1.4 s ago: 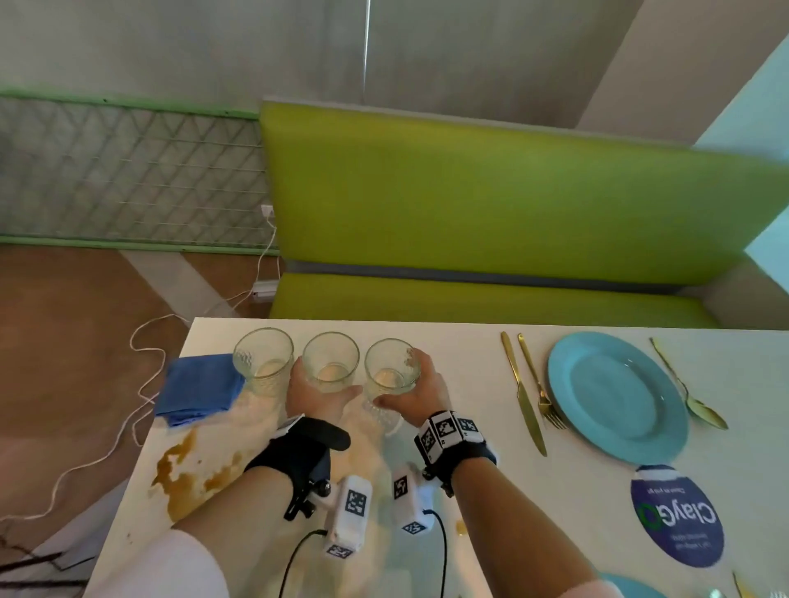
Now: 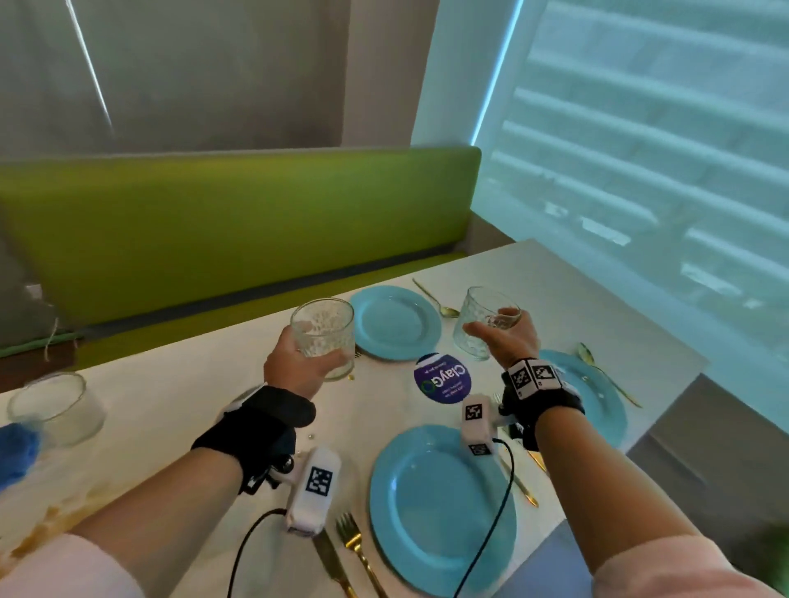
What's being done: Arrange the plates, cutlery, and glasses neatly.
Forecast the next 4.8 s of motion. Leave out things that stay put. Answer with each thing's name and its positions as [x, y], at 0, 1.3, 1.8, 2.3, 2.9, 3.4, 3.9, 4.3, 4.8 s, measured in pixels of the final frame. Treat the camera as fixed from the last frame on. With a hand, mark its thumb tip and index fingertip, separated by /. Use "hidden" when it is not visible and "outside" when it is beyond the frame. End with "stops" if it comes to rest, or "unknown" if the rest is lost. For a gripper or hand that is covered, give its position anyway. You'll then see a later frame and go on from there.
textured clear glass: [483, 323] [524, 326] stops
textured clear glass: [324, 338] [414, 338] [437, 364] [441, 369] [450, 364] stops
textured clear glass: [58, 411] [58, 411] [58, 411] [58, 411] [58, 411] [58, 411] [61, 409] [190, 378] [387, 390]
left hand: [355, 353]/[315, 326] [440, 342]/[412, 321] [459, 379]/[434, 348] [461, 388]/[414, 344] [261, 355]/[234, 342] outside outside [93, 412]/[69, 408] [258, 406]/[248, 399]
right hand: [464, 326]/[496, 313] [505, 331]/[554, 321] [510, 338]/[521, 316] [503, 349]/[509, 328] [305, 372]/[316, 351] [55, 446]/[113, 384] [41, 436]/[92, 391] [171, 400]/[215, 360] [367, 402]/[401, 381]

